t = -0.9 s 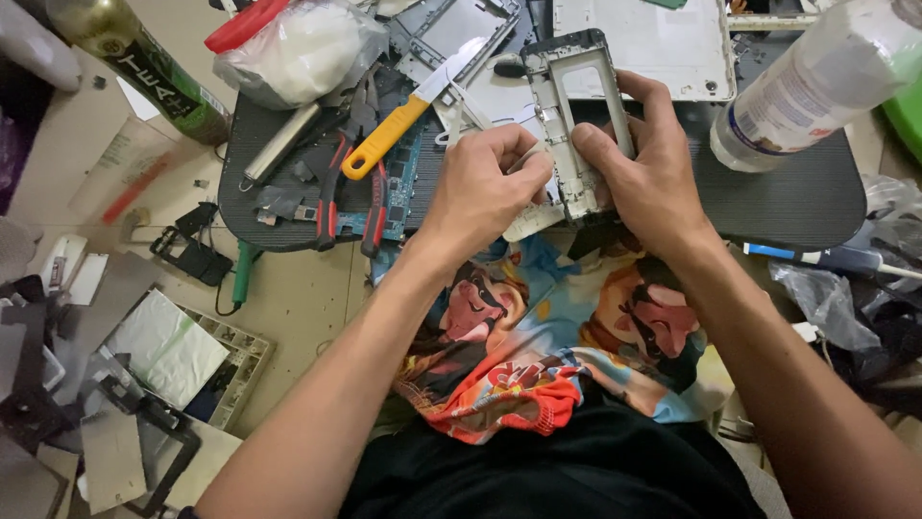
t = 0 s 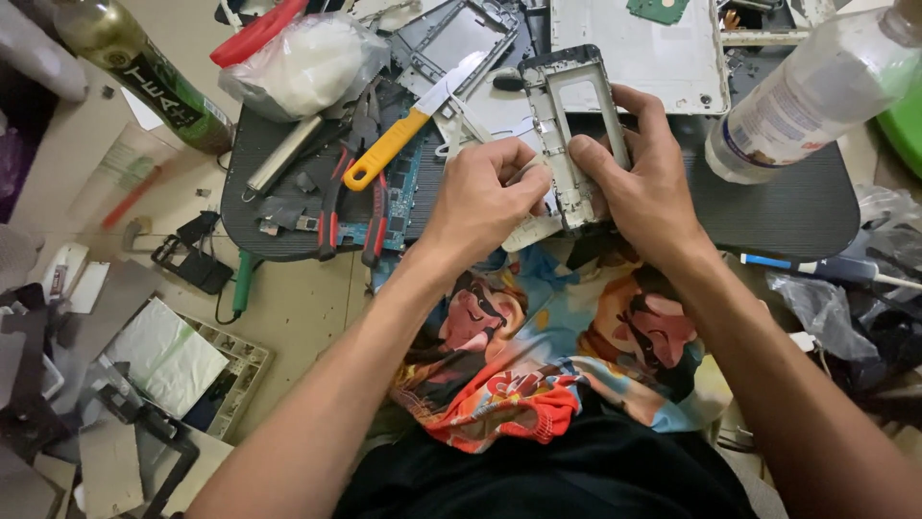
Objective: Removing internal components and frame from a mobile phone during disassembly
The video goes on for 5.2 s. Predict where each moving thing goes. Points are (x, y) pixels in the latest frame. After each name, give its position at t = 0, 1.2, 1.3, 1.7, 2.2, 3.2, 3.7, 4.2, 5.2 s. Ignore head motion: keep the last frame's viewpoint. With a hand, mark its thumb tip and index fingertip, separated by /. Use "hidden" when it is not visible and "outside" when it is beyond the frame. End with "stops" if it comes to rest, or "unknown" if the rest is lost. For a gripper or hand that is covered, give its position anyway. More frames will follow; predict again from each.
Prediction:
left hand: (542, 174)/(532, 200) (541, 171)/(533, 198) (540, 172)/(535, 196) (541, 173)/(530, 200) (542, 179)/(528, 202) (547, 174)/(543, 194) (549, 182)/(553, 190) (550, 192)/(548, 205) (552, 184)/(553, 182)

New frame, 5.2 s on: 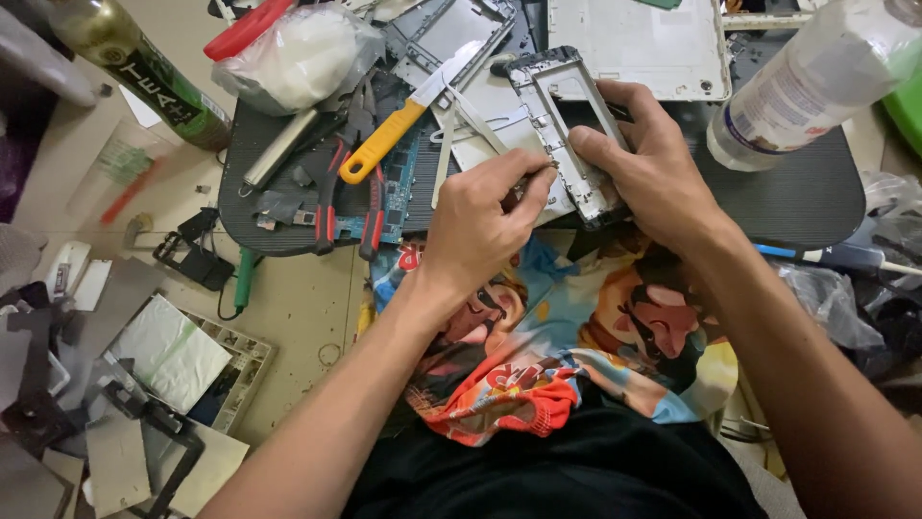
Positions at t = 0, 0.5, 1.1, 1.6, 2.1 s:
gray phone frame with black edges: (572, 138) (570, 142) (569, 142) (575, 141) (591, 104)
left hand: (550, 174)/(551, 172) (551, 184)/(552, 187) (560, 190)/(554, 184) (557, 186)/(547, 183) (529, 137)/(525, 131)
right hand: (577, 131)/(589, 89) (571, 138)/(585, 98) (575, 139)/(588, 94) (575, 128)/(574, 98) (578, 102)/(587, 99)

